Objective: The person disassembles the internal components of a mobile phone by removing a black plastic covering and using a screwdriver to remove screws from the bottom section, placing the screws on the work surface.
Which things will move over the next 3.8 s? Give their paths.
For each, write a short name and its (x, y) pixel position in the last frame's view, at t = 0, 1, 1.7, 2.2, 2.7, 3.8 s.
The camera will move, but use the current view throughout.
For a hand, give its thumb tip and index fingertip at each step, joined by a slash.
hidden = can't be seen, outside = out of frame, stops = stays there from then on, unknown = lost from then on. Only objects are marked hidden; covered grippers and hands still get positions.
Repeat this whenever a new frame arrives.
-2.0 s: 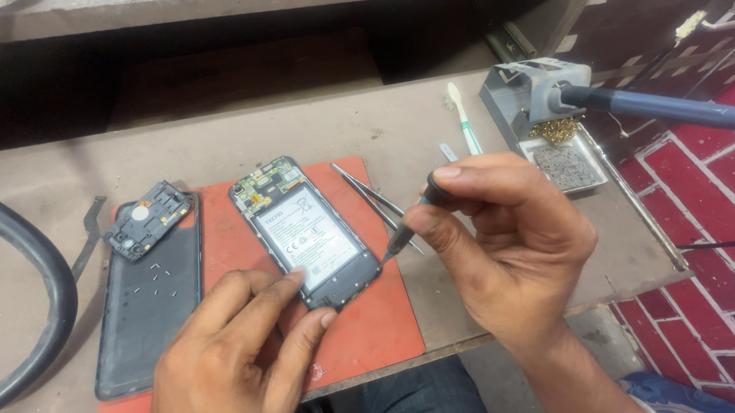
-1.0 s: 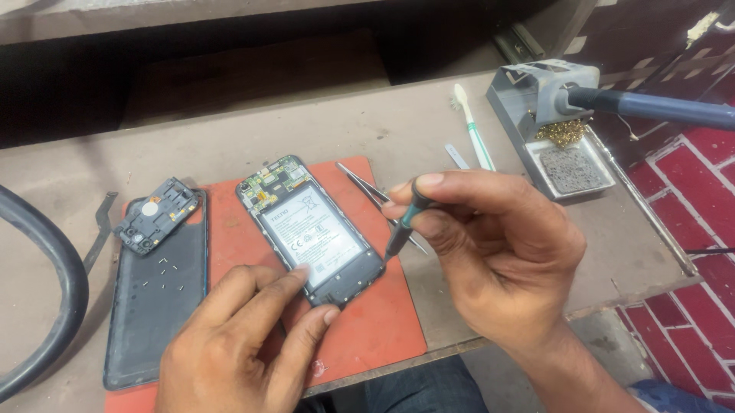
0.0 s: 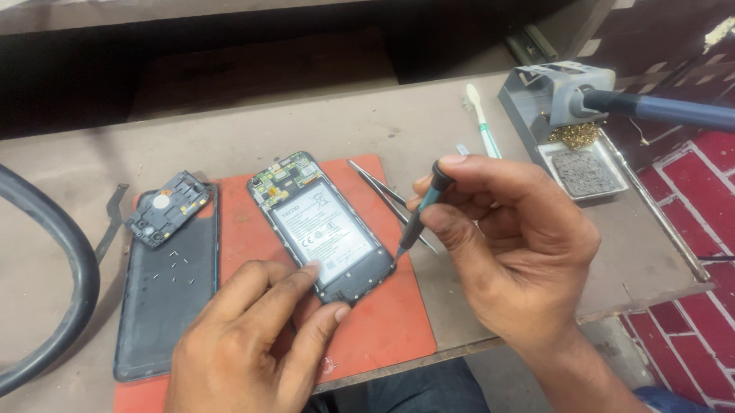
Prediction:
right hand: (427, 214)/(450, 176) (422, 215)/(447, 161) (413, 225)/(437, 162) (422, 215)/(446, 158) (416, 228)/(448, 165) (428, 218)/(467, 164)

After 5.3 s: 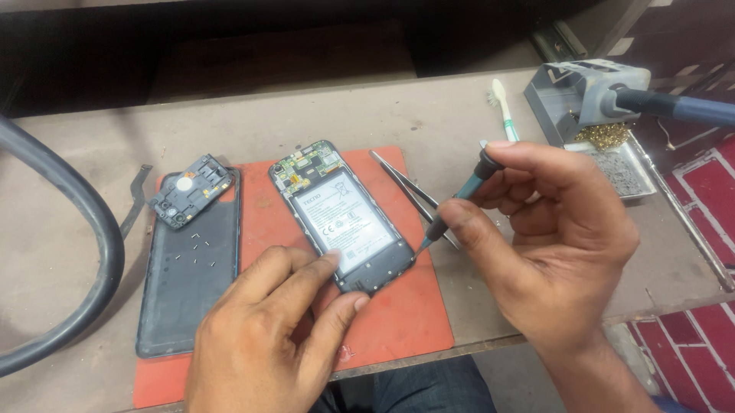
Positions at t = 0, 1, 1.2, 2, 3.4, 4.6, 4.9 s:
black and teal precision screwdriver: (456, 203) (439, 221) (439, 221) (439, 224) (428, 226) (428, 221) (427, 227)
right hand: (456, 205)/(496, 146) (448, 227)/(478, 175) (447, 226)/(476, 176) (448, 232)/(476, 183) (439, 243)/(462, 193) (439, 228)/(462, 181) (431, 245)/(459, 191)

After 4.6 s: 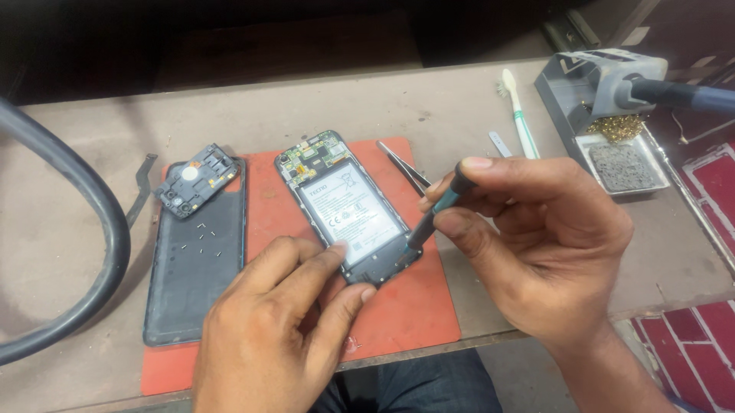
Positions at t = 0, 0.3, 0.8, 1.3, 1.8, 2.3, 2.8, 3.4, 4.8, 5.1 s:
left hand: (361, 289)/(339, 251) (363, 290)/(340, 252) (362, 289)/(338, 250) (362, 290)/(339, 252) (362, 292)/(338, 251) (362, 293)/(339, 252) (362, 293)/(339, 252) (362, 293)/(339, 253) (352, 306)/(380, 272) (365, 307)/(378, 275)
right hand: (447, 219)/(472, 170) (439, 236)/(468, 180) (448, 222)/(472, 174) (441, 236)/(468, 181) (441, 234)/(480, 175) (450, 234)/(472, 186) (452, 231)/(475, 182) (451, 233)/(472, 188) (442, 231)/(482, 174) (446, 228)/(475, 174)

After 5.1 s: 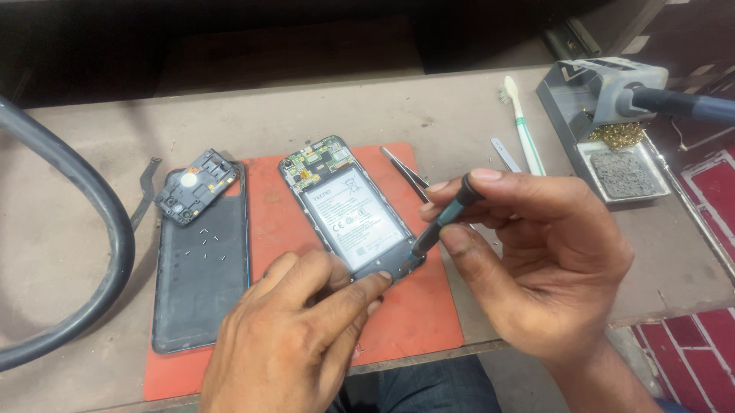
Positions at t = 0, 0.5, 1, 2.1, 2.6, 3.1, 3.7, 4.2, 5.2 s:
left hand: (370, 311)/(382, 280) (368, 310)/(384, 280) (371, 312)/(384, 280) (370, 313)/(385, 281) (368, 313)/(384, 281) (371, 313)/(383, 280) (366, 310)/(351, 271) stops
right hand: (453, 233)/(482, 179) (452, 237)/(482, 183) (436, 242)/(471, 174) (435, 243)/(469, 173) (436, 240)/(482, 167) (437, 232)/(489, 171) (444, 221)/(497, 164) (431, 233)/(477, 170) (427, 237)/(475, 176)

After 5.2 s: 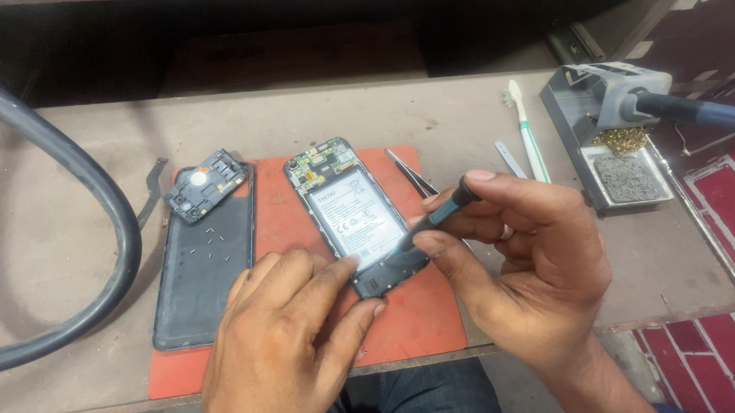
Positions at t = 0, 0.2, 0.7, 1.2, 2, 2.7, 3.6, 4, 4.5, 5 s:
black and teal precision screwdriver: (430, 221) (428, 221) (414, 219) (413, 219) (419, 215) (411, 219) stops
left hand: (370, 310)/(352, 266) (370, 310)/(352, 266) (372, 309)/(353, 267) (372, 311)/(353, 267) (355, 292)/(341, 260) stops
right hand: (428, 237)/(476, 177) (434, 240)/(478, 182) (404, 243)/(436, 178) (416, 231)/(439, 180) (432, 223)/(455, 176) (405, 243)/(435, 186) (424, 226)/(438, 180) (418, 231)/(447, 177) (415, 233)/(448, 179) (415, 244)/(450, 183)

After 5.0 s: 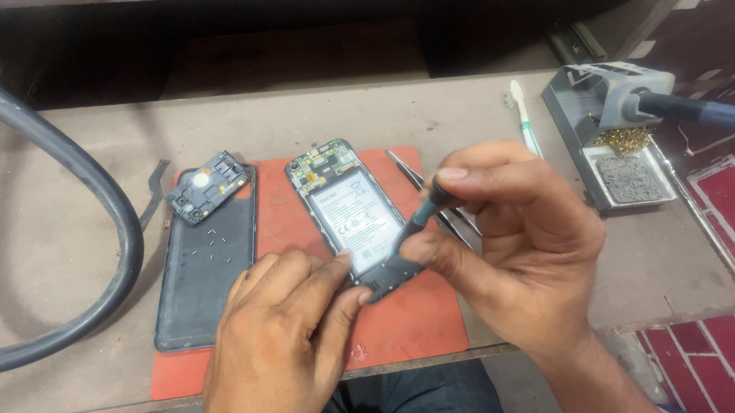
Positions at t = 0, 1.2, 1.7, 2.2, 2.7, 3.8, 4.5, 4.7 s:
right hand: (418, 243)/(453, 182) (421, 239)/(461, 183) (418, 239)/(455, 184) (426, 231)/(463, 181) (428, 235)/(462, 184) (431, 229)/(462, 183) (431, 232)/(465, 185) (422, 239)/(462, 189)

